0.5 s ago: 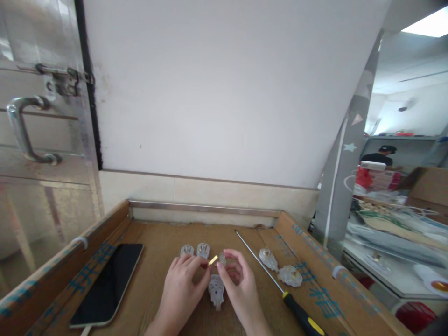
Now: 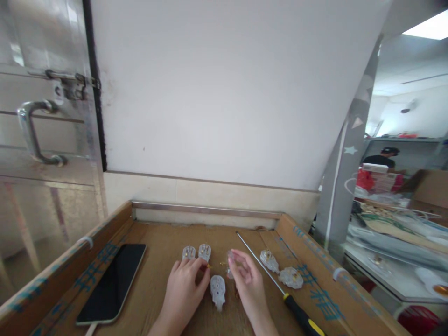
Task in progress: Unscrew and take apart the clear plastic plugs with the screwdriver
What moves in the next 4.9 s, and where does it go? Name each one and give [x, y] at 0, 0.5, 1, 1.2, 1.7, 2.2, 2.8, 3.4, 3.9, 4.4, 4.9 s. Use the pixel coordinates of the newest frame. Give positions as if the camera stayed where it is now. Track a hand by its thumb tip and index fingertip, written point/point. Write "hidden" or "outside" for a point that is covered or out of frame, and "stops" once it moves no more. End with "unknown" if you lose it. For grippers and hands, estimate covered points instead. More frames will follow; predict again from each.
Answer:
clear plastic plug half: [232, 264] [231, 263] [225, 264] [228, 261] [239, 265] [233, 263] [223, 269] [220, 269] [218, 269] [229, 262] [228, 264]
left hand: [205, 268]/[209, 271] [208, 269]/[212, 271] [215, 271]/[217, 273] [210, 269]/[212, 273] [206, 271]/[209, 275] [207, 268]/[209, 272] [209, 270]/[212, 274] [208, 271]/[210, 275] [208, 270]/[210, 275] [208, 271]/[211, 267] [209, 277]/[212, 279]
right hand: [231, 257]/[232, 252] [233, 256]/[232, 251] [225, 262]/[224, 256] [230, 259]/[230, 254] [240, 259]/[241, 256] [236, 258]/[234, 254] [222, 268]/[223, 260] [224, 266]/[222, 261] [222, 268]/[220, 263] [234, 260]/[232, 255] [232, 259]/[231, 256]

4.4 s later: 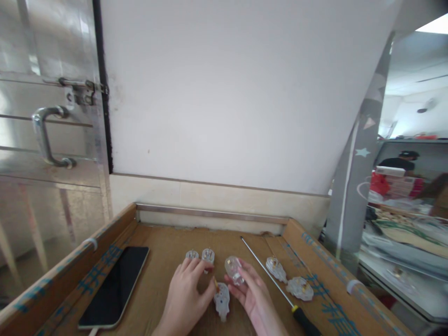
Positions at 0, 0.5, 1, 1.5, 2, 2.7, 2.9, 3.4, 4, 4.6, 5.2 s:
clear plastic plug half: [234, 270] [232, 272] [229, 272] [227, 273] [227, 272] [227, 272] [226, 272] [225, 272] [224, 274] stops
brass plug pin: hidden hidden [223, 284] [218, 279] [216, 268] [224, 276] hidden hidden hidden hidden hidden
left hand: [211, 278]/[215, 274] [213, 284]/[216, 287] [216, 289]/[227, 285] [216, 286]/[226, 277] [218, 270]/[219, 267] [217, 277]/[217, 281] [216, 275]/[215, 280] [215, 274]/[215, 280] [215, 271]/[213, 279] [217, 274]/[214, 281] [214, 273]/[218, 265]
right hand: [239, 267]/[236, 262] [236, 266]/[236, 262] [233, 270]/[233, 263] [231, 270]/[232, 263] [230, 273]/[228, 262] [229, 278]/[227, 264] [229, 279]/[226, 265] [226, 283]/[227, 279] [225, 280]/[226, 275] [226, 281]/[227, 277] [227, 280]/[224, 272]

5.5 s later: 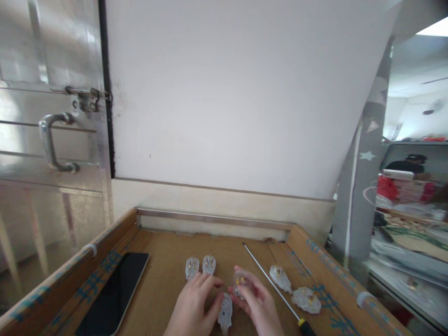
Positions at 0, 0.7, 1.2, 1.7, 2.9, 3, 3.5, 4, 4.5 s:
clear plastic plug half: [241, 285] [246, 286] [248, 286] [241, 287] [235, 277] stops
brass plug pin: hidden hidden hidden [232, 292] [232, 279] [232, 280] hidden hidden hidden
left hand: [217, 295]/[224, 289] [215, 301]/[222, 297] [217, 303]/[225, 299] [222, 307]/[227, 300] [227, 284]/[232, 283] [226, 285]/[232, 284] [228, 285]/[234, 282] [228, 284]/[232, 284] [228, 284]/[233, 280]
right hand: [240, 280]/[237, 270] [244, 279]/[244, 269] [249, 272]/[246, 270] [247, 275]/[244, 273] [231, 285]/[235, 265] [231, 286]/[235, 265] [231, 288]/[234, 263] [229, 293]/[231, 264] [230, 288]/[232, 264]

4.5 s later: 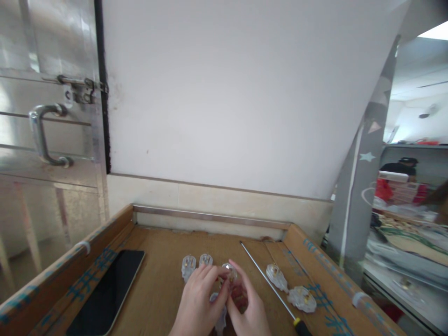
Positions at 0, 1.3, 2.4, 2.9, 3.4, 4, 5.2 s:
gray-white plastic plug half: [219, 315] [219, 315] [222, 285] [222, 283] [220, 283] [219, 278] [224, 270]
left hand: [224, 282]/[230, 279] [225, 272]/[224, 262] [225, 313]/[224, 279] [223, 301]/[227, 271] [220, 298]/[225, 270] [222, 293]/[224, 267] [214, 280]/[222, 267]
right hand: [226, 287]/[229, 262] [240, 280]/[232, 272] [238, 275]/[235, 269] [235, 279]/[232, 271] [231, 282]/[229, 273] [231, 282]/[230, 264] [231, 283]/[228, 267]

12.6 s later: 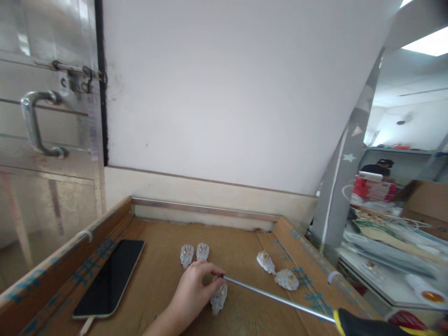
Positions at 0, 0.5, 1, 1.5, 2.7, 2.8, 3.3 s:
clear plastic plug half: [219, 295] [218, 288] [220, 286] stops
gray-white plastic plug half: [218, 301] [218, 296] [219, 292] stops
black and yellow screwdriver: hidden hidden [295, 245] [277, 242] [275, 245] [275, 245] [270, 244]
left hand: [220, 279]/[224, 275] [221, 294]/[223, 262] [223, 302]/[224, 278] stops

